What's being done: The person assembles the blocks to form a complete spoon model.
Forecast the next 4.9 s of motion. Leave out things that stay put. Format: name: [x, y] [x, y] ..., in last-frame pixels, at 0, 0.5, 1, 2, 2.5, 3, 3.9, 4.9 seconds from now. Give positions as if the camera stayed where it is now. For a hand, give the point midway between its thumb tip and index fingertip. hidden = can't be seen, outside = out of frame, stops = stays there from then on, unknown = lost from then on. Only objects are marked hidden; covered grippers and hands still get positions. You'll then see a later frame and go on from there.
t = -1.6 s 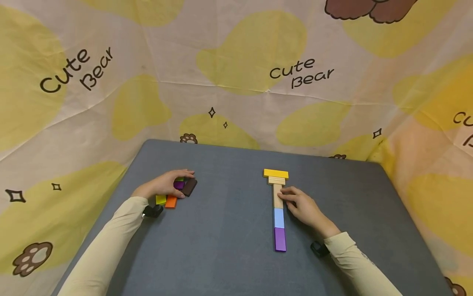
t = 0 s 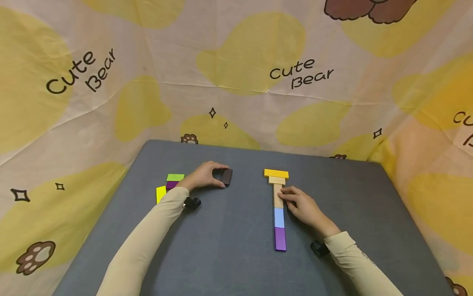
dark brown block: [227, 176] [245, 167] [259, 161] [262, 160] stops
left hand: [225, 177] [243, 168] [257, 162] [259, 161] [261, 161] [261, 162] [210, 156] [158, 197]

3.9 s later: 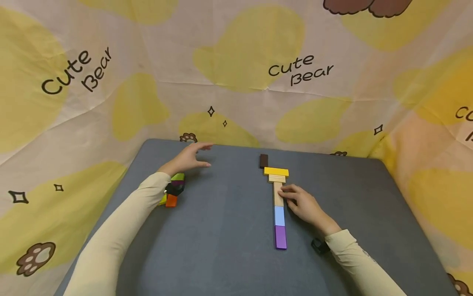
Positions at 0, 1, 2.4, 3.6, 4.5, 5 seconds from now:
bright yellow block: [163, 200] [163, 200] [156, 191] [242, 175] [287, 161] [289, 162]
left hand: [209, 155] [157, 197] [152, 193] [239, 176] [286, 161] [288, 161]

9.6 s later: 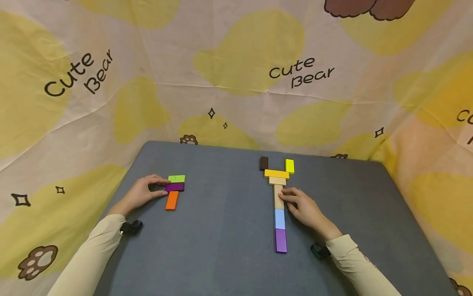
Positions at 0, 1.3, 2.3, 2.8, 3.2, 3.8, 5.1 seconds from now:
dark purple block: [174, 187] [214, 175] [270, 163] [277, 165] stops
left hand: [166, 188] [205, 176] [263, 163] [270, 165] [270, 165] [270, 166] [236, 170]

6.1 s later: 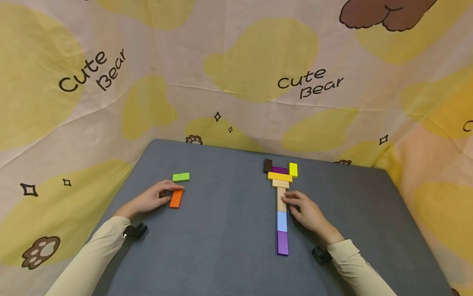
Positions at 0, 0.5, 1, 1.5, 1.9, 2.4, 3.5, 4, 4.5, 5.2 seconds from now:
orange block: [176, 199] [176, 201] [190, 195] [223, 185] [256, 179] [277, 164] [281, 165] [281, 165] [282, 166] hidden
left hand: [174, 193] [174, 196] [181, 195] [214, 185] [247, 180] [269, 163] [273, 163] [279, 167] [279, 171] [291, 181]

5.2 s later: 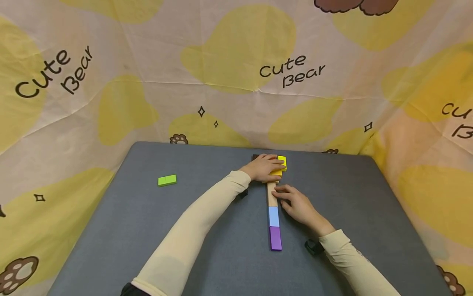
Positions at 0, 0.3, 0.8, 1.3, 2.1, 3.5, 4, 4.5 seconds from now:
lime green block: [167, 180] [167, 180] [167, 180] [167, 180] [167, 180] [168, 180] [188, 175] [238, 159]

